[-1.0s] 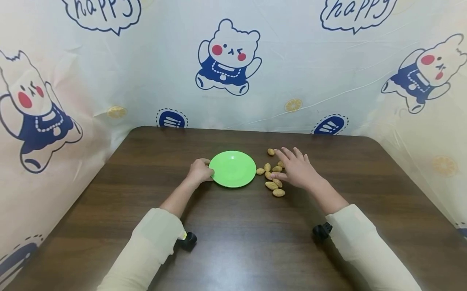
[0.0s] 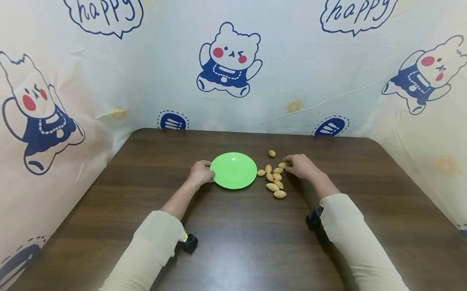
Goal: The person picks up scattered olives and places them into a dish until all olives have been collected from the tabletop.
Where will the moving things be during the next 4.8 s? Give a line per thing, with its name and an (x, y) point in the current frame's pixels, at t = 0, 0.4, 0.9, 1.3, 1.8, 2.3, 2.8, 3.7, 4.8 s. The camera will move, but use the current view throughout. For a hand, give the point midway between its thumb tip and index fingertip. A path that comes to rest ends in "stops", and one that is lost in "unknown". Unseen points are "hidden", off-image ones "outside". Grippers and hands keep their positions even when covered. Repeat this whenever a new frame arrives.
yellow-tan olive: (282, 165) (283, 165) (282, 163) (279, 161) (270, 159) (257, 158) (242, 160) (224, 167) (224, 170)
right hand: (278, 165) (279, 165) (278, 164) (274, 162) (265, 160) (251, 159) (236, 160) (217, 167) (222, 167)

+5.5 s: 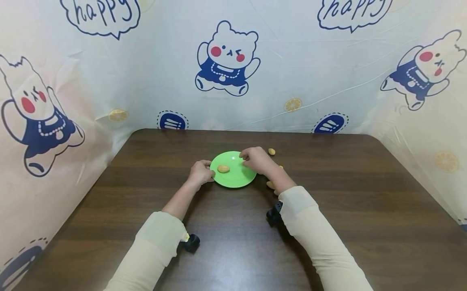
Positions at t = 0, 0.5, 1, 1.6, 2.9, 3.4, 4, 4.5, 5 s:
yellow-tan olive: (271, 151) (271, 151) (271, 151) (271, 151) (270, 151) (267, 150) (257, 149) (245, 151) (238, 154)
right hand: (234, 160) (247, 153) (258, 147) (264, 147) (264, 150) (260, 150) (249, 149) (238, 151) (230, 154)

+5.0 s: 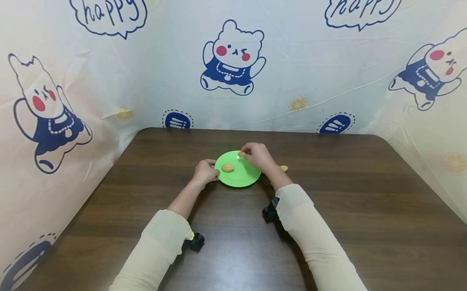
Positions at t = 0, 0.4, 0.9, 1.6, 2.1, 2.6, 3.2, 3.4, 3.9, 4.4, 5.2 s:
yellow-tan olive: (242, 154) (237, 157) (233, 161) stops
right hand: (234, 154) (228, 157) (224, 160) (223, 161) (226, 162) (232, 159) (241, 161) (246, 164) (259, 178) (275, 190) (277, 193)

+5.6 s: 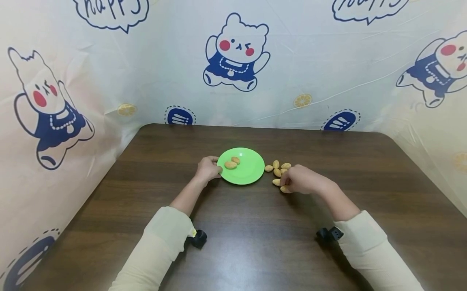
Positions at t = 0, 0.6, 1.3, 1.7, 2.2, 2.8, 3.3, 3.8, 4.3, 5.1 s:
yellow-tan olive: (286, 189) (278, 183) (261, 176) (256, 174) (248, 172) (242, 172) stops
right hand: (277, 190) (269, 183) (252, 177) (246, 175) (239, 173) (233, 173) (232, 174) (233, 174) (241, 170) (255, 166)

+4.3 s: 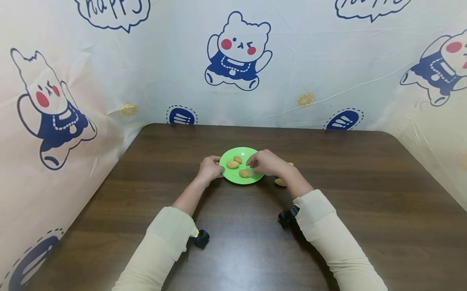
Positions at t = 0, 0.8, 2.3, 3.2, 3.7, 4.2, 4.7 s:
yellow-tan olive: (290, 164) (290, 164) (290, 164) (288, 166) (287, 165) (285, 163) (281, 161)
right hand: (243, 170) (257, 166) (281, 163) (282, 166) (282, 165) (280, 164) (275, 161)

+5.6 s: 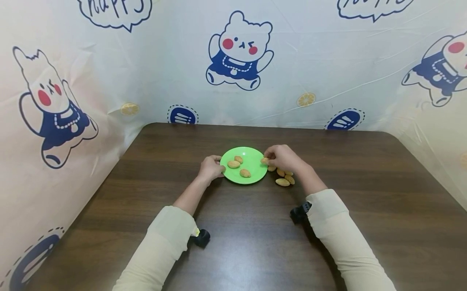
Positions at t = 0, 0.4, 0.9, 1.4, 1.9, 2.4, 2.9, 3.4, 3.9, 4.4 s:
yellow-tan olive: (266, 161) (259, 162) (253, 163) (248, 165) (244, 166) stops
right hand: (257, 161) (251, 163) (244, 163) (239, 165) (237, 166) (237, 166) (237, 166) (237, 166) (242, 165) (250, 162)

